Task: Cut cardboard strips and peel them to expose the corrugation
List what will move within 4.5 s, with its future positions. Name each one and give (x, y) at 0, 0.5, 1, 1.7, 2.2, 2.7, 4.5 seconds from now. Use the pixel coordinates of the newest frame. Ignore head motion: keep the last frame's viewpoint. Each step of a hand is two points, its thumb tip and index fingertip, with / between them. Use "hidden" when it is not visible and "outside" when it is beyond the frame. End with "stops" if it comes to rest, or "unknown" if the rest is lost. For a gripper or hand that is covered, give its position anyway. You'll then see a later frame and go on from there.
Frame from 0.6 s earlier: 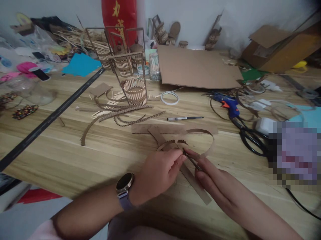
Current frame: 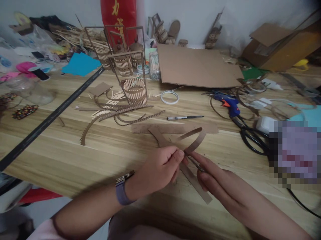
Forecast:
yellow and black utility knife: (199, 167) (199, 166) (197, 166) (198, 165) (198, 167) (219, 196) hidden
uneven tapered cardboard strip: (186, 171) (186, 171) (186, 171) (186, 171) (186, 171) (186, 171) (180, 163)
left hand: (185, 149)/(181, 167) (184, 149)/(182, 166) (183, 150)/(180, 167) (186, 154)/(179, 171) (185, 156)/(178, 170) (185, 156)/(189, 159) (171, 154)/(175, 154)
right hand: (199, 174)/(183, 151) (197, 171)/(182, 151) (197, 171)/(181, 152) (196, 170)/(181, 152) (194, 171)/(178, 153) (201, 163)/(186, 151) (260, 102)/(260, 102)

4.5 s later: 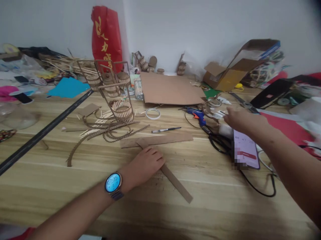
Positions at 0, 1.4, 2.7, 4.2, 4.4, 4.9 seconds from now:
wide straight cardboard strip: (158, 140) (163, 138) (165, 97) (164, 158) stops
uneven tapered cardboard strip: (167, 171) (164, 171) (190, 178) (164, 166) stops
left hand: (158, 164)/(161, 164) (145, 145)/(146, 141) (141, 126)/(138, 123) (148, 168)/(152, 156) (143, 167)/(149, 159) (140, 163)/(146, 160)
right hand: (214, 114)/(215, 114) (181, 180)/(178, 174) (168, 210)/(156, 183) (190, 165)/(182, 154) (187, 163)/(183, 156) (185, 167)/(183, 162)

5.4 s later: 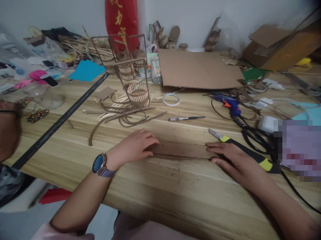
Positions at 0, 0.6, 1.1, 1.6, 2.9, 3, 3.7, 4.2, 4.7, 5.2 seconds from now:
wide straight cardboard strip: (179, 149) (179, 139) (180, 143) (178, 147) (182, 148) stops
left hand: (151, 153)/(158, 145) (156, 155)/(155, 154) (152, 147)/(155, 139) (147, 147)/(153, 137) (146, 146)/(153, 145) (146, 146)/(153, 145) (146, 147)/(153, 145) (145, 147)/(153, 144) (146, 146)/(153, 146) (156, 147)/(163, 151)
right hand: (211, 158)/(205, 151) (212, 157)/(208, 150) (213, 158)/(209, 151) (213, 160)/(208, 152) (225, 160)/(213, 153) (225, 160)/(214, 154) (225, 162)/(215, 155) stops

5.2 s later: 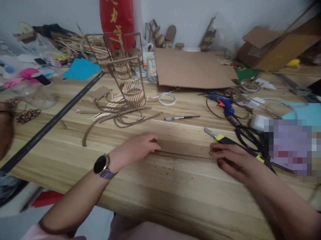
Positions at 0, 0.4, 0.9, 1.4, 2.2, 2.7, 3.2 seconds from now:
wide straight cardboard strip: (180, 148) (183, 149) (189, 149) (191, 150) (181, 150) (180, 151) (186, 151)
black and clear pen: (182, 118) (182, 118) (182, 118) (185, 113) (213, 165) (211, 165) (246, 170)
left hand: (152, 147)/(159, 150) (166, 147)/(178, 153) (169, 146)/(189, 154) (170, 146)/(190, 155) (168, 147)/(194, 156) (178, 151)/(189, 157) (176, 147)/(204, 156)
right hand: (219, 161)/(209, 155) (219, 160)/(209, 155) (211, 146)/(205, 146) (194, 117)/(193, 119) (197, 159)/(195, 160) (192, 159)/(190, 158) (231, 164)/(230, 166)

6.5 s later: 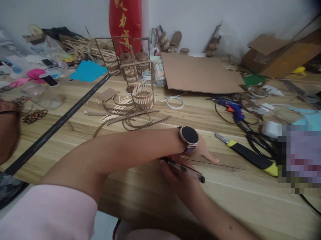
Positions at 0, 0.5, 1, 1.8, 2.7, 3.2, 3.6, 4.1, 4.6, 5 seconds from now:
yellow and black utility knife: (248, 155) (248, 155) (246, 151) (242, 145) (236, 170) (236, 178) (241, 170) (238, 177) (235, 171) (238, 175)
wide straight cardboard strip: hidden (196, 157) (196, 155) (197, 151) (189, 141) (188, 141) (199, 137) stops
uneven tapered cardboard strip: hidden hidden hidden (198, 162) (192, 158) (190, 160) (193, 165) stops
black and clear pen: (184, 169) (250, 187) (223, 138) (205, 126) stops
right hand: (164, 160)/(159, 160) (220, 178)/(215, 174) (225, 135)/(222, 131) (238, 148)/(235, 142) (223, 159)/(212, 150) (224, 174)/(210, 161) (224, 166)/(219, 161) (221, 170)/(215, 165) (220, 156)/(213, 150) (224, 162)/(216, 157)

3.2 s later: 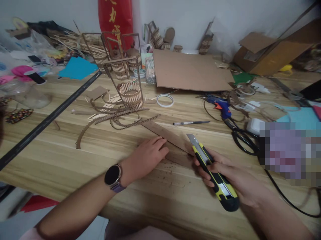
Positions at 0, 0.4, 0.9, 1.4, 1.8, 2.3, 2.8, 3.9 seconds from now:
yellow and black utility knife: (214, 173) (220, 166) (215, 172) (215, 167) (216, 170) (217, 174) (217, 177) (188, 161)
wide straight cardboard strip: (173, 139) (183, 135) stops
uneven tapered cardboard strip: (177, 157) (179, 162) (179, 162) (179, 162) (179, 161) (179, 161) (179, 161) (170, 154)
left hand: (162, 154)/(163, 153) (163, 154)/(164, 153) (164, 154)/(165, 152) (164, 155)/(164, 153) (164, 155)/(164, 153) (164, 155)/(165, 152) (164, 155)/(166, 152) (169, 130)/(172, 122)
right hand: (204, 170)/(194, 157) (207, 162)/(203, 157) (202, 166)/(198, 161) (202, 153)/(199, 147) (205, 159)/(199, 154) (205, 164)/(196, 154) (206, 168)/(196, 159) (183, 162)/(185, 165)

